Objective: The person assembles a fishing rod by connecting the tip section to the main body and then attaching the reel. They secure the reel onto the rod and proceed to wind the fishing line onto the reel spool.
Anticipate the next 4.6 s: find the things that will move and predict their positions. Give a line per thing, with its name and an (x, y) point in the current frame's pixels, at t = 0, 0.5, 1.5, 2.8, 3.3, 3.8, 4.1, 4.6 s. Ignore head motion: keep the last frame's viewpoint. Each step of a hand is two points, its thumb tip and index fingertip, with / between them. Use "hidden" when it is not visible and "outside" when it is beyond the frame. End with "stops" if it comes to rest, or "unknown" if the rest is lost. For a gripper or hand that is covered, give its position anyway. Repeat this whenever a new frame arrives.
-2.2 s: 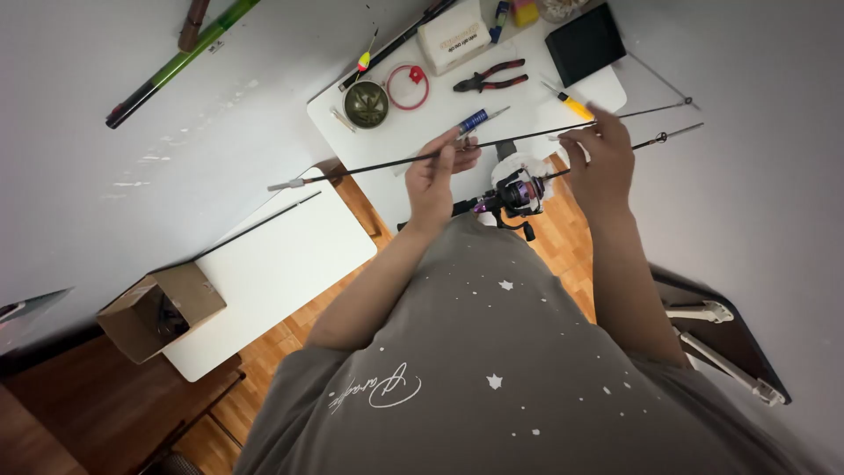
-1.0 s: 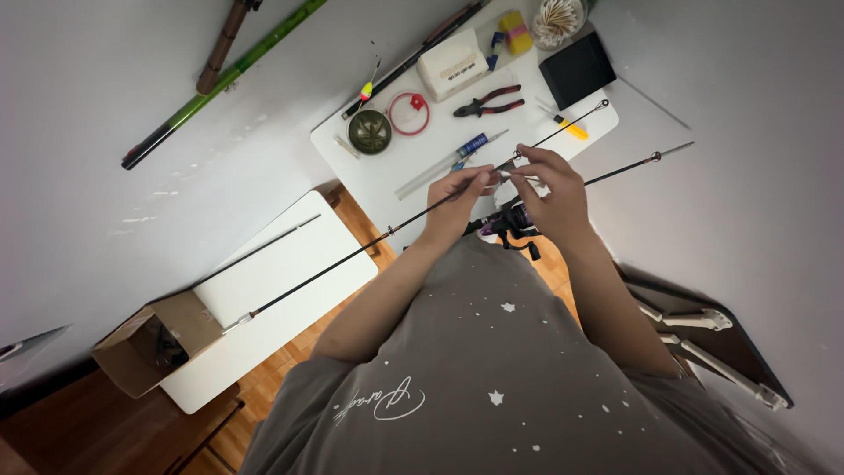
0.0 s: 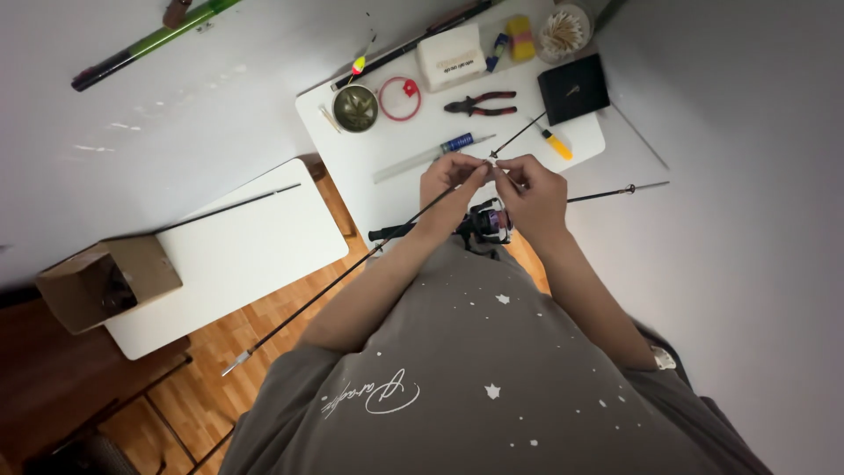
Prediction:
left hand: (482, 170)/(482, 165) (479, 168)/(474, 165) (467, 168)/(462, 171) stops
right hand: (497, 170)/(502, 166) (493, 166)/(501, 161) (500, 156)/(504, 156) (515, 168)/(507, 159) (501, 165)/(501, 162) (502, 157)/(503, 155) (502, 159)/(504, 153) (502, 165)/(513, 147)

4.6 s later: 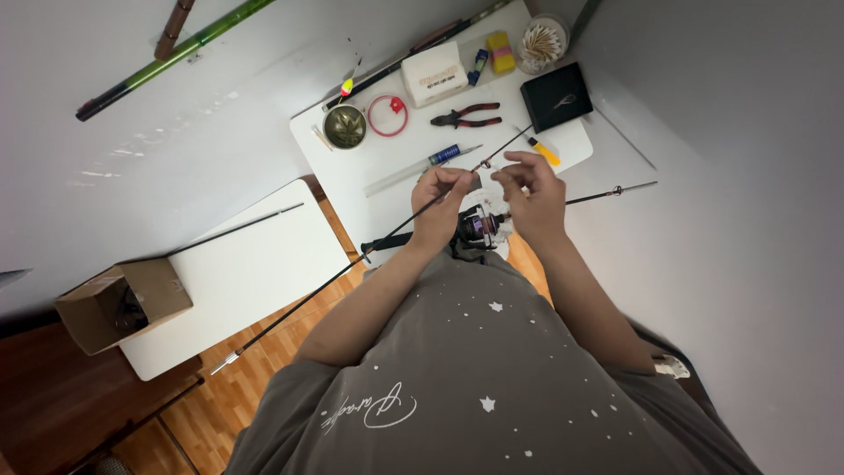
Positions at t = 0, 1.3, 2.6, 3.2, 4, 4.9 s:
cotton swab: (502, 175) (490, 175) (505, 170) (513, 175) (530, 176) (537, 162)
left hand: (467, 179)/(461, 183) (474, 179)/(468, 182) (472, 177)/(467, 183) (477, 185)/(472, 188) stops
right hand: (499, 177)/(509, 158) (492, 179)/(496, 179) (509, 174)/(505, 156) (509, 175)/(504, 170) (523, 179)/(540, 142) (541, 162)/(554, 141)

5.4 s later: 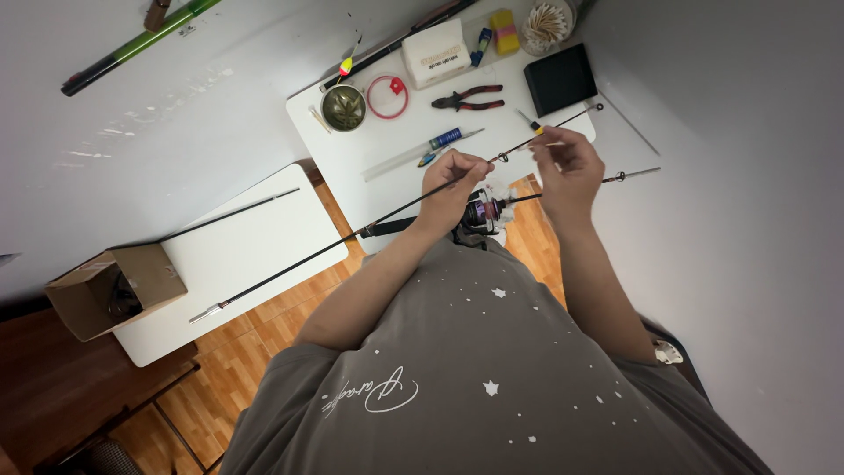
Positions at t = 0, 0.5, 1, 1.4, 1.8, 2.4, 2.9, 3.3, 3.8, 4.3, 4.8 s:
thin black fishing rod tip section: (389, 215) (387, 212) (359, 205) (333, 246) (323, 260) (327, 263) (328, 264) (331, 264) (334, 272) (341, 282) (341, 281)
cotton swab: (541, 145) (543, 153) (515, 156) (522, 154) (528, 151) (538, 147) (527, 152) (532, 146) stops
left hand: (480, 167)/(474, 171) (473, 166)/(466, 170) (479, 169)/(469, 164) (488, 168)/(490, 157) stops
right hand: (538, 147)/(545, 132) (556, 140)/(555, 120) (518, 154)/(514, 156) (487, 171)/(486, 169) (556, 163)/(541, 143) (543, 158)/(546, 164) (530, 168)/(530, 170) (538, 163)/(538, 164) stops

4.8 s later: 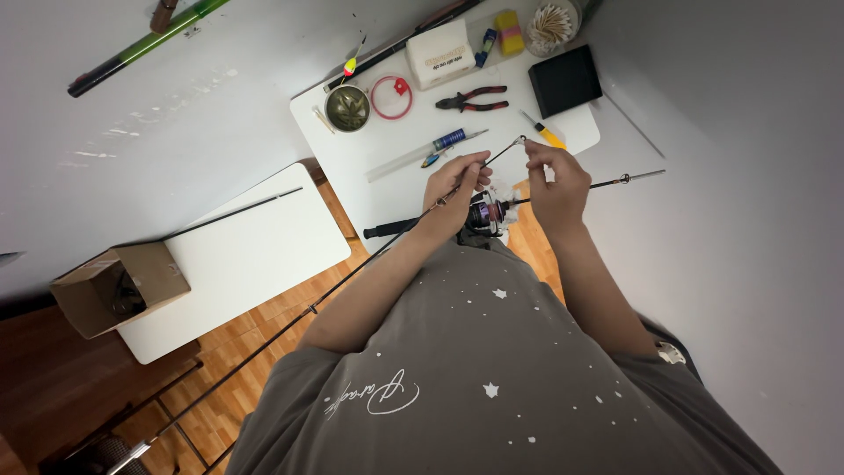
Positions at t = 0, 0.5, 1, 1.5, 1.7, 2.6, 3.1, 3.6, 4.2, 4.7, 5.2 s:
thin black fishing rod tip section: (340, 284) (340, 283) (327, 268) (326, 257) (327, 256) (328, 253) (328, 257) (329, 256) (330, 264) (330, 265) (349, 241)
cotton swab: (527, 146) (543, 149) (555, 148) (559, 146) (559, 147) (563, 148) (559, 151) (563, 151) (524, 158) (498, 170) (473, 196)
left hand: (476, 166)/(488, 155) (474, 167)/(486, 156) (476, 168)/(489, 160) (483, 172)/(497, 166) (485, 174)/(499, 167) (489, 176)/(505, 170) (487, 174)/(502, 168) (487, 176)/(503, 172) (479, 169)/(493, 159) (477, 168)/(489, 152) (490, 183)/(498, 163)
right hand: (535, 159)/(534, 162) (547, 156)/(546, 159) (552, 146)/(564, 138) (563, 139)/(568, 133) (563, 139)/(565, 135) (570, 139)/(568, 145) (565, 142)/(565, 150) (569, 142)/(567, 153) (527, 167)/(539, 170) (506, 177)/(511, 175) (468, 195)/(470, 189)

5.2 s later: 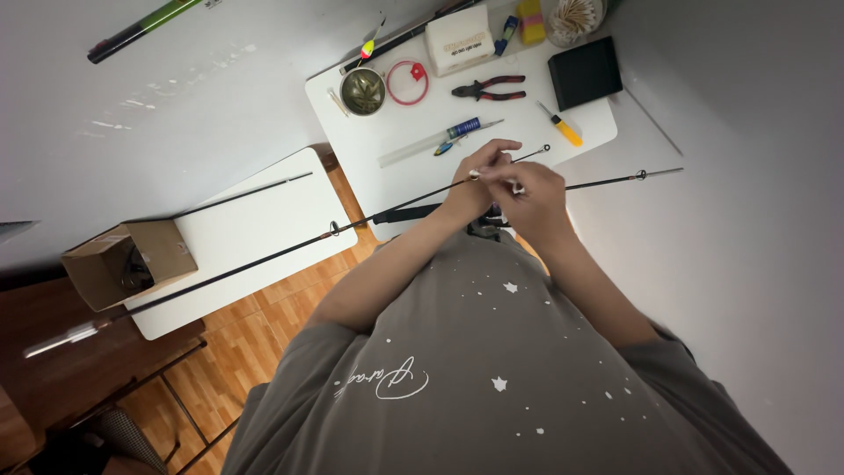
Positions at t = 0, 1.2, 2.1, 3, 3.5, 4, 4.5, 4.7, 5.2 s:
thin black fishing rod tip section: (361, 222) (373, 223) (371, 220) (362, 209) (355, 185) (365, 175) (455, 112) (461, 117) (468, 139)
cotton swab: (491, 179) (503, 177) (504, 179) (505, 182) (494, 180) (502, 188) (534, 175) (547, 170) (578, 159)
left hand: (508, 168)/(517, 148) (509, 155)/(519, 145) (511, 160)/(502, 129) (513, 178)/(510, 130) (511, 189)/(518, 133) (516, 193)/(519, 153) (520, 168)/(506, 123) (471, 134)/(465, 109) (438, 127)/(444, 119)
right hand: (486, 178)/(488, 171) (502, 177)/(505, 173) (497, 179)/(500, 175) (501, 181)/(507, 181) (506, 178)/(504, 178) (485, 197)/(486, 178) (548, 167)/(546, 159) (568, 167)/(563, 162) (575, 162)/(571, 145)

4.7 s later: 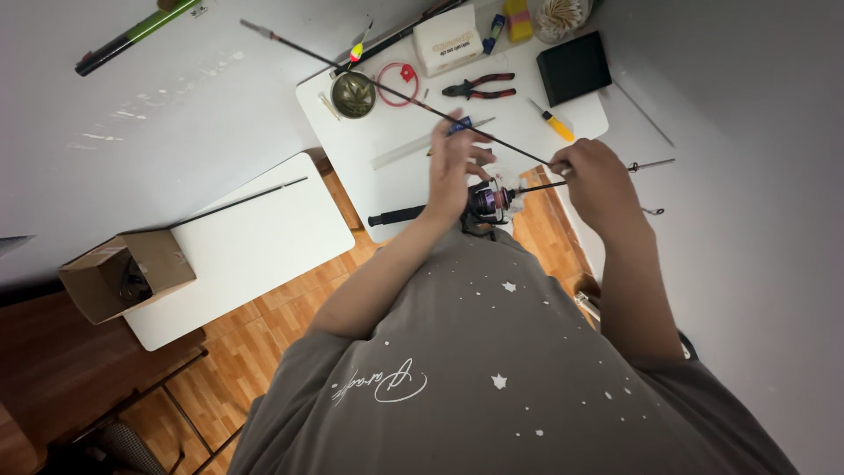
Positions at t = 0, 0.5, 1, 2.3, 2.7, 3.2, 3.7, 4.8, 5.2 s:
thin black fishing rod tip section: (455, 121) (463, 144) (446, 138) (477, 129) stops
cotton swab: (542, 173) (572, 161) hidden (488, 146) (478, 150) (478, 145) (482, 142) (500, 146) (503, 144)
left hand: (465, 138)/(459, 113) (433, 132)/(438, 124) (409, 146)/(406, 132) (468, 152)/(462, 118) (465, 152)/(463, 122) (470, 154)/(461, 116) (469, 154)/(461, 118) (466, 153)/(462, 119) (469, 155)/(471, 124)
right hand: (563, 169)/(557, 165) (569, 165)/(565, 147) (569, 145)/(563, 122) (481, 144)/(492, 142) (480, 154)/(494, 150) (483, 150)/(489, 150) (488, 151)/(494, 160) (490, 139)/(497, 144) (493, 140)/(501, 143)

